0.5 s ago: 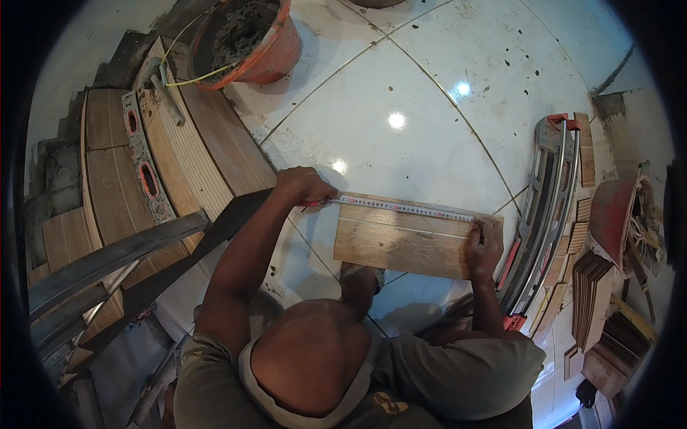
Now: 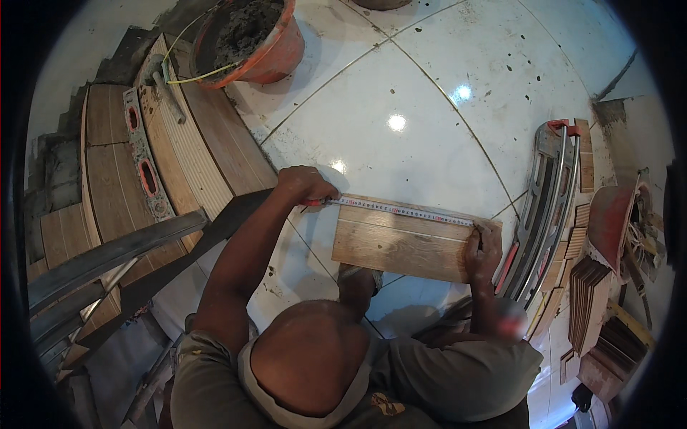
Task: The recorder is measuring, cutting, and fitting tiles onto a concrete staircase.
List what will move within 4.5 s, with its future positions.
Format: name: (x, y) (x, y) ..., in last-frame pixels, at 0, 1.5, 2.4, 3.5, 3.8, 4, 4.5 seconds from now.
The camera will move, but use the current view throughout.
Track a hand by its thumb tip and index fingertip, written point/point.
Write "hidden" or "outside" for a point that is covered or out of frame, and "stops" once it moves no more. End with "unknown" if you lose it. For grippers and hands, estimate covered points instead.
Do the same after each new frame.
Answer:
wood-look tile plank: (405, 241) (405, 241) (407, 241) (420, 238) stops
red tape measure: (312, 199) (312, 197) (306, 198) (285, 251) (289, 264) (293, 264) (295, 263)
left hand: (336, 198)/(314, 193) (334, 196)/(314, 188) (332, 195)/(310, 191) (317, 246)/(299, 249) (317, 255)/(313, 258) (317, 253)/(314, 253) (322, 255)/(321, 260)
right hand: (478, 234)/(478, 224) (477, 236)/(476, 222) (478, 234)/(475, 224) (464, 283)/(467, 272) (456, 290)/(462, 279) (459, 294)/(462, 283) (463, 293)/(464, 286)

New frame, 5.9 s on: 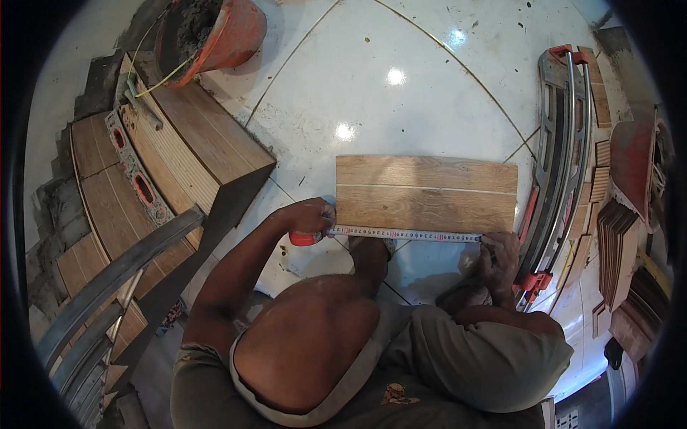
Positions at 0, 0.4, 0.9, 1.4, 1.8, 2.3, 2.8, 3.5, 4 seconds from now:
wood-look tile plank: (426, 196) (425, 194) (429, 194) (432, 191) (436, 198) (434, 191) (469, 139) (499, 108) (524, 111)
red tape measure: (304, 235) (297, 237) (297, 236) (294, 235) (333, 155) (311, 123) stops
left hand: (329, 225)/(330, 231) (324, 224)/(320, 227) (324, 223)/(322, 228) (322, 228)/(321, 230) (344, 176)/(347, 139) (326, 166)/(299, 155) (364, 106)/(357, 118) (426, 70)/(416, 84) (428, 77)/(419, 85)
right hand: (486, 248)/(487, 241) (485, 245)/(484, 237) (484, 244)/(486, 232) (490, 233)/(491, 230) (493, 179)/(495, 170) (501, 222)/(499, 213) (524, 197)/(520, 185) (572, 185)/(575, 180) (568, 175)/(569, 175)

